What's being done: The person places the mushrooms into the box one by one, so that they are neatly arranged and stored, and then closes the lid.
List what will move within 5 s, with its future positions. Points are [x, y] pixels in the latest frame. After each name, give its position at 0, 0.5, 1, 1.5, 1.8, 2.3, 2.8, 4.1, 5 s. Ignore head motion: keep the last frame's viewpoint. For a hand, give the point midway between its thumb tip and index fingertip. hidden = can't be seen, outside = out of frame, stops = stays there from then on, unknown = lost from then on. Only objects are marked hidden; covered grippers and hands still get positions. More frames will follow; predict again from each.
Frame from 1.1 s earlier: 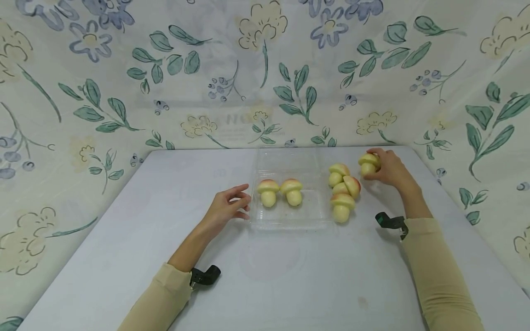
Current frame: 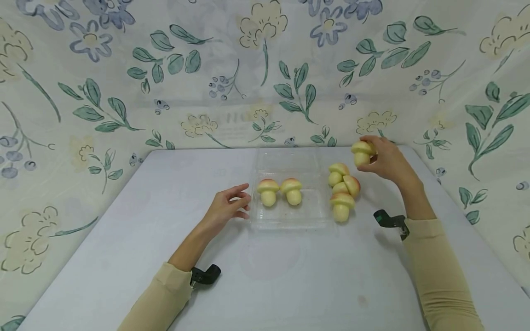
yellow toy mushroom with pink-tinged cap: [362, 153] [354, 153] [345, 158] [338, 160] [334, 162] [329, 165] [325, 169] [314, 182] [312, 187]
right hand: [346, 154] [337, 156] [328, 160] [321, 163] [317, 165] [313, 167] [308, 171] [298, 184] [296, 187]

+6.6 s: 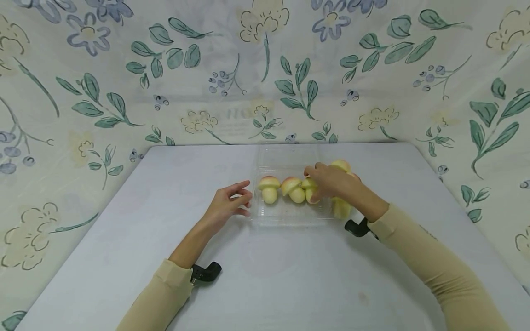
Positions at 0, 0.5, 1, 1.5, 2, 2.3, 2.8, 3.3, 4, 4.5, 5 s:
right hand: [294, 188] [297, 178] [310, 170] [321, 169] [329, 170] [331, 172] [332, 174] [334, 176] [340, 176] [339, 177] [337, 180]

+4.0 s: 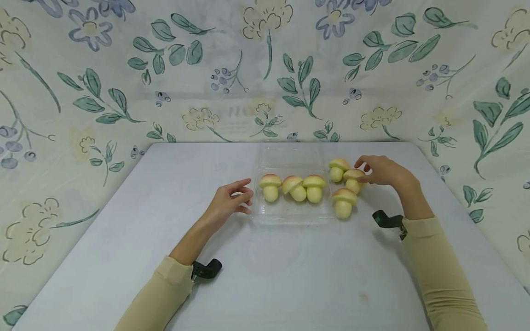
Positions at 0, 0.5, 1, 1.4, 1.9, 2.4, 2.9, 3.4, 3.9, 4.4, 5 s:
yellow toy mushroom with red-topped cap: [354, 180] [355, 180] [356, 180] [358, 180] [358, 180] [358, 180] [360, 176] [361, 170] [358, 166] [352, 163] [343, 163]
right hand: [341, 174] [340, 176] [338, 179] [340, 179] [340, 180] [340, 179] [342, 176] [342, 171] [340, 166] [333, 165] [324, 165]

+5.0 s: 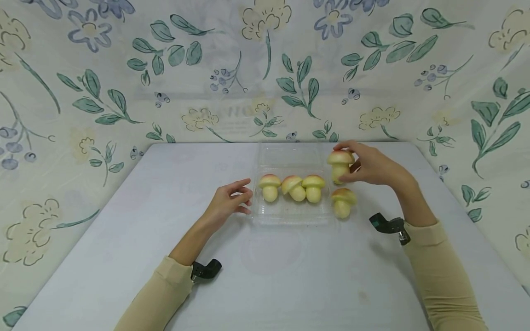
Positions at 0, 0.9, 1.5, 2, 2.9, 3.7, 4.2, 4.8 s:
yellow toy mushroom with red-topped cap: [341, 163] [326, 169] [314, 176] [306, 183] [286, 190] [273, 195] [268, 198] [267, 201]
right hand: [323, 165] [309, 172] [298, 179] [290, 183] [271, 190] [257, 196] stops

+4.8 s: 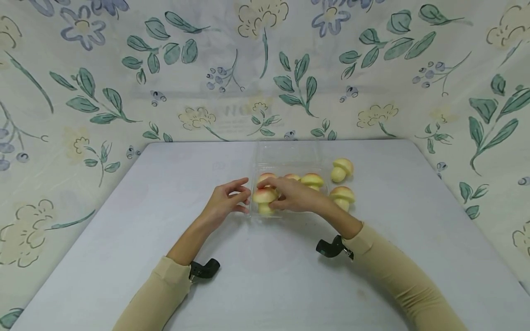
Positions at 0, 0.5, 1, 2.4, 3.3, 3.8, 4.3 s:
right hand: [251, 196] [252, 199] [253, 199] [290, 181] [313, 164] [322, 162] [325, 164]

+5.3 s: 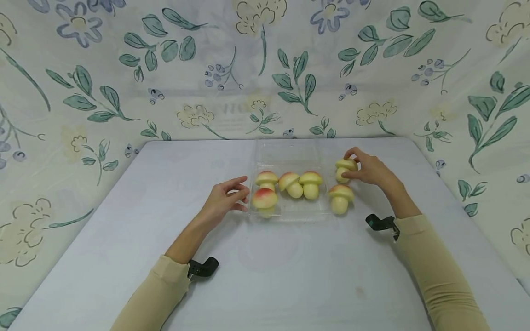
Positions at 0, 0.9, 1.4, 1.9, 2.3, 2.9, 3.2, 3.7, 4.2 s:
yellow toy mushroom with pale cap: [345, 171] [349, 170] [350, 170] [350, 170] [350, 169] [347, 166] [345, 164] [339, 162] [331, 164]
right hand: [329, 167] [331, 170] [331, 170] [331, 170] [332, 169] [328, 165] [326, 164] [320, 163] [313, 165]

